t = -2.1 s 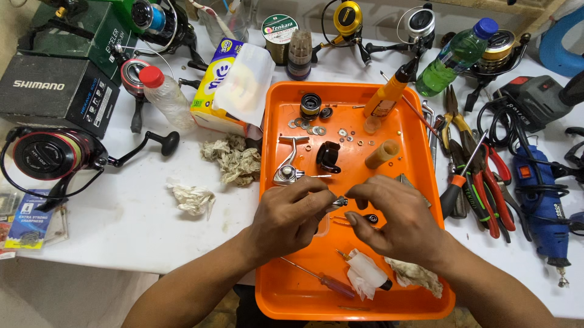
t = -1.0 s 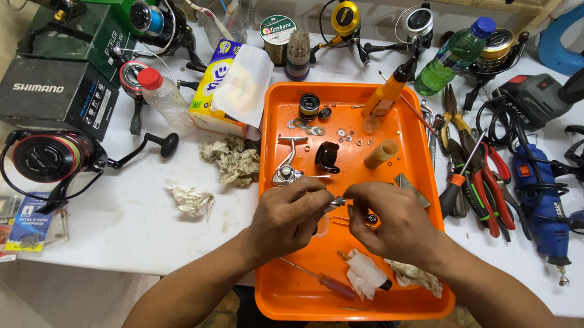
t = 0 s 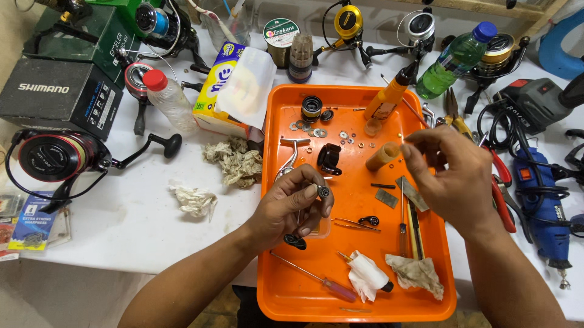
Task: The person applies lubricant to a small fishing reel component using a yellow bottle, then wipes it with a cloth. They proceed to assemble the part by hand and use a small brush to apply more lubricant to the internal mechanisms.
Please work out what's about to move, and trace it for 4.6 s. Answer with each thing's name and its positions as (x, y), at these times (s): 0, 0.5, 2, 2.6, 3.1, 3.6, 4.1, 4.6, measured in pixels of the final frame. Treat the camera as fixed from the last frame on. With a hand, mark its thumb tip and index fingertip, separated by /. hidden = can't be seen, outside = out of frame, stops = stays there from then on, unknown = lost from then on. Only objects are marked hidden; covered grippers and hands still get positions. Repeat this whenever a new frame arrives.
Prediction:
yellow lubricant bottle with black nozzle: (390, 96) (390, 96) (380, 161) (374, 163) (374, 164) stops
right hand: (403, 146)/(410, 142) (386, 108)/(412, 88) (389, 154)/(389, 143) (385, 151)/(386, 142) (392, 148)/(388, 142) (391, 150)/(389, 144) (391, 153)/(390, 145) (397, 155)/(396, 145)

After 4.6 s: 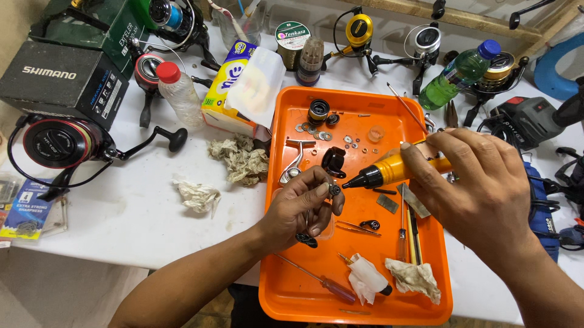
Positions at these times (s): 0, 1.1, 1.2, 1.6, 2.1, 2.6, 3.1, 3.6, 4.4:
reel bail wire assembly with black arm: (331, 191) (330, 190) (330, 189) (337, 194) (331, 191) (335, 195) (345, 211) (350, 216) (352, 219)
yellow lubricant bottle with black nozzle: (395, 169) (398, 168) (419, 156) (431, 75) (373, 65) (375, 74) stops
left hand: (325, 186)/(326, 190) (323, 185)/(324, 189) (323, 185)/(324, 190) (336, 195)/(335, 199) (333, 194)/(328, 193) (334, 194)/(333, 195) (345, 211)/(338, 210) (349, 214)/(344, 214) (350, 218)/(343, 218)
right hand: (409, 160)/(409, 150) (411, 160)/(410, 149) (422, 156)/(428, 135) (415, 92)/(426, 69) (368, 75)/(377, 64) (381, 76)/(399, 61) (349, 234)/(366, 205) (346, 232)/(362, 215) (353, 235)/(368, 219)

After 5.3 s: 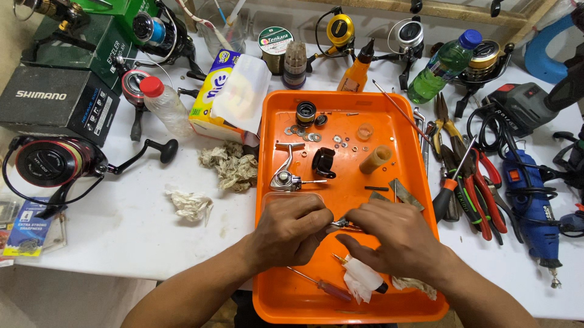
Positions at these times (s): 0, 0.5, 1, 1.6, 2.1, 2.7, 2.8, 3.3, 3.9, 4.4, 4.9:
reel bail wire assembly with black arm: (337, 223) (335, 224) (334, 223) (336, 224) (336, 223) (336, 225) (337, 224) (337, 223) (335, 222) (306, 202) (278, 172)
left hand: (332, 221)/(327, 221) (332, 221)/(325, 222) (330, 221)/(325, 222) (331, 221)/(325, 223) (331, 219)/(326, 223) (332, 218)/(331, 224) (332, 218)/(333, 222) (329, 217)/(331, 223) (324, 218)/(334, 226) (302, 202)/(303, 199) (272, 170)/(275, 170)
right hand: (337, 235)/(349, 223) (341, 232)/(349, 220) (346, 230)/(359, 216) (342, 237)/(347, 222) (344, 235)/(350, 213) (342, 235)/(339, 223) (343, 226)/(340, 215) (343, 233)/(345, 223) (347, 227)/(340, 209) (372, 192)/(387, 192) (374, 203)/(378, 199)

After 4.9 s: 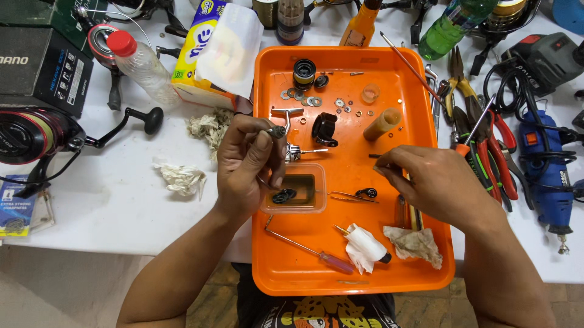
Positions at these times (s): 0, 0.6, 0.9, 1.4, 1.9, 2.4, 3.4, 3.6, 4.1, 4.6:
reel bail wire assembly with black arm: (273, 139) (268, 138) (264, 131) (266, 129) (310, 186) (323, 195) (321, 194) (320, 194) (325, 190) (327, 189)
small silver line roller: (303, 121) (303, 121) (303, 121) (317, 142) (339, 174) (347, 196) (343, 199) (342, 200) (363, 190) (349, 188)
left hand: (266, 137)/(270, 138) (261, 136)/(263, 136) (256, 130)/(263, 127) (257, 129)/(265, 128) (309, 162)/(307, 174) (341, 198)/(336, 197) (334, 198)/(336, 197) (334, 196)/(338, 197) (316, 180)/(324, 171) (314, 178)/(322, 170)
right hand: (380, 172)/(384, 167) (376, 163)/(380, 149) (323, 116)/(324, 111) (302, 118)/(312, 114) (345, 179)/(335, 165) (347, 199)/(351, 189) (341, 206)/(345, 190) (338, 204)/(342, 192) (358, 200)/(366, 183) (357, 192)/(354, 183)

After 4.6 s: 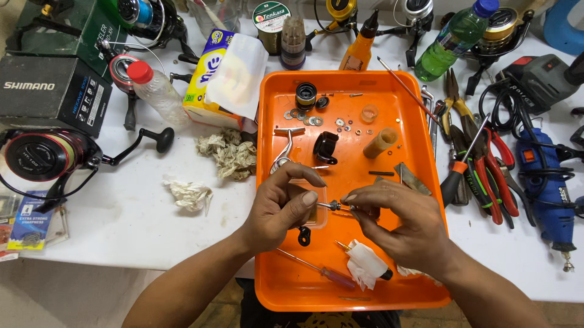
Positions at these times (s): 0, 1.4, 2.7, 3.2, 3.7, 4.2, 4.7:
reel bail wire assembly with black arm: (325, 206) (332, 209) (338, 213) (337, 214) (338, 215) stops
small silver line roller: (346, 205) (341, 205) (347, 212) (344, 213) (349, 216) stops
left hand: (313, 196)/(321, 188) (324, 206)/(334, 196) (337, 214)/(332, 221) (335, 214)/(330, 219) (336, 219)/(336, 223) stops
right hand: (354, 209)/(350, 201) (350, 207)/(338, 199) (348, 218)/(348, 208) (351, 220)/(353, 209) (350, 225)/(357, 210) (347, 228)/(355, 213) (346, 228)/(354, 214)

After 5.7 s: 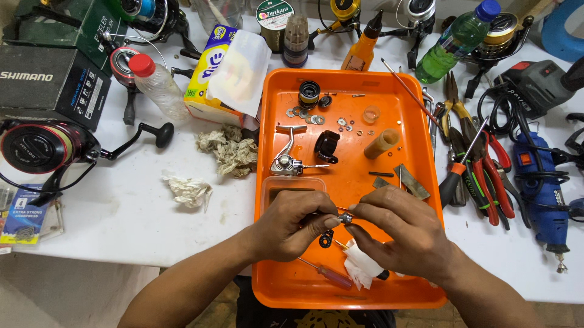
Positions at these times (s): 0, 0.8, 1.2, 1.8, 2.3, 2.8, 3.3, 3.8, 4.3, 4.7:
reel bail wire assembly with black arm: (339, 219) (339, 219) (340, 219) (341, 217) (333, 214) (339, 223) (333, 225) (329, 232) (330, 234) (337, 216)
small silver line roller: (347, 219) (347, 218) (347, 218) (347, 217) (342, 214) (348, 223) (340, 226) (335, 230) (337, 233) (348, 219)
left hand: (336, 219)/(334, 220) (337, 222)/(338, 219) (337, 223)/(334, 224) (339, 221)/(337, 218) (331, 213)/(329, 217) (333, 215)/(336, 226) (339, 233)/(335, 226) (331, 240)/(327, 232) (335, 239)/(331, 234) (337, 220)/(342, 215)
right hand: (348, 226)/(352, 210) (351, 225)/(353, 210) (351, 226)/(353, 214) (348, 223)/(349, 211) (349, 225)/(354, 205) (357, 228)/(352, 228) (348, 233)/(346, 234) (344, 235)/(343, 238) (346, 234)/(342, 238) (363, 228)/(361, 209)

